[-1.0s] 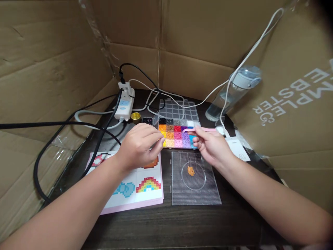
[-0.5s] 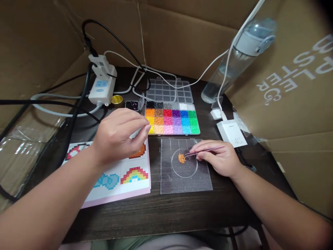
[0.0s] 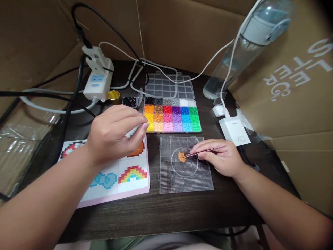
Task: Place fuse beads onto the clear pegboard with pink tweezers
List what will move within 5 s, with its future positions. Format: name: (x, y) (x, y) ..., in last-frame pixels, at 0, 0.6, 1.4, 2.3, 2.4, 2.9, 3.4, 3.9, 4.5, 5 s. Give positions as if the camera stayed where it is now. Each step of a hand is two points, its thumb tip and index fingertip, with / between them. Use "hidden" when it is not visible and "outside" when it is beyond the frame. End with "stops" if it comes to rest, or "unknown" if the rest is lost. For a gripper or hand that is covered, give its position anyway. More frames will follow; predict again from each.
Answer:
pink tweezers: (204, 151) (203, 147) (177, 109) (202, 147) (202, 147) (202, 148) (202, 144) (169, 112) (194, 124) (202, 151)
left hand: (145, 128)/(149, 127) (144, 127)/(148, 127) (138, 127)/(141, 130) (144, 127)/(149, 128) (145, 127)/(149, 127) (144, 127)/(147, 127) (143, 128)/(146, 128) (139, 128)/(142, 130) (140, 128)/(142, 129) (142, 127)/(146, 128)
right hand: (196, 153)/(192, 154) (200, 148)/(196, 150) (167, 109)/(166, 113) (196, 149)/(191, 153) (195, 149)/(191, 152) (195, 149)/(190, 152) (197, 145)/(192, 149) (161, 112)/(159, 116) (185, 126)/(181, 129) (195, 151)/(190, 153)

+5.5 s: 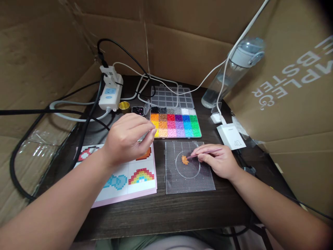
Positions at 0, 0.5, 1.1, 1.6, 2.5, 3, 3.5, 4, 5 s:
pink tweezers: (203, 153) (193, 126) (195, 132) (207, 159) (206, 155) (177, 118) (204, 156) (204, 156) (180, 118)
right hand: (196, 154)/(192, 156) (186, 128)/(182, 132) (190, 133)/(186, 136) (202, 160)/(197, 161) (202, 154)/(197, 158) (172, 117)/(170, 120) (197, 156)/(192, 158) (198, 157)/(193, 160) (175, 118)/(172, 121)

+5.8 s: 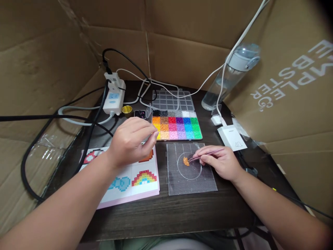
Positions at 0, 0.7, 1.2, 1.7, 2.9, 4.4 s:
pink tweezers: (204, 155) (185, 123) (191, 122) (202, 131) (183, 126) (206, 158)
right hand: (200, 157)/(195, 158) (180, 121)/(179, 125) (184, 118)/(183, 123) (193, 130)/(190, 131) (177, 126)/(174, 128) (200, 161)/(195, 160)

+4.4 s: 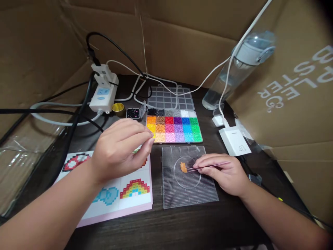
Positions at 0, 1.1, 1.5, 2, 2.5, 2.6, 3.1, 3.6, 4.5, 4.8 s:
pink tweezers: (208, 166) (205, 125) (192, 115) (204, 164) (205, 163) (206, 163) (207, 142) (180, 125) (207, 164) (206, 165)
right hand: (200, 169)/(195, 169) (196, 126)/(190, 129) (179, 116)/(176, 119) (198, 166)/(193, 167) (198, 165)/(194, 168) (198, 165)/(194, 168) (201, 140)/(196, 144) (172, 121)/(174, 126) (199, 165)/(195, 168) (198, 166)/(193, 168)

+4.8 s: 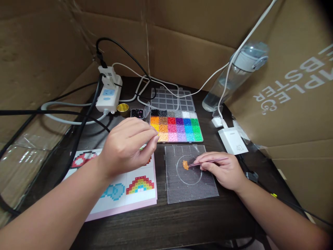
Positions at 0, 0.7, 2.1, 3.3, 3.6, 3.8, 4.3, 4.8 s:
pink tweezers: (207, 162) (209, 136) (207, 159) (208, 161) (208, 161) (208, 161) (207, 161) (214, 150)
right hand: (200, 163)/(195, 164) (203, 135)/(198, 139) (201, 157)/(197, 167) (201, 159)/(198, 172) (201, 158)/(199, 172) (202, 158)/(199, 172) (201, 159)/(199, 172) (208, 149)/(203, 154)

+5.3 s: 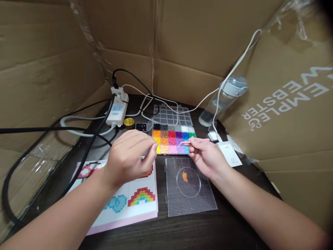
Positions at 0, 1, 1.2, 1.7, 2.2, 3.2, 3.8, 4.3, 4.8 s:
pink tweezers: (194, 142) (207, 171) (208, 171) (205, 171) (204, 171) (207, 158) (185, 140) (206, 174) (205, 173)
right hand: (189, 137)/(188, 142) (201, 170)/(198, 177) (202, 171)/(198, 178) (197, 171)/(193, 175) (197, 171)/(193, 175) (198, 155)/(194, 162) (177, 139)/(176, 147) (200, 173)/(195, 175) (198, 172)/(194, 177)

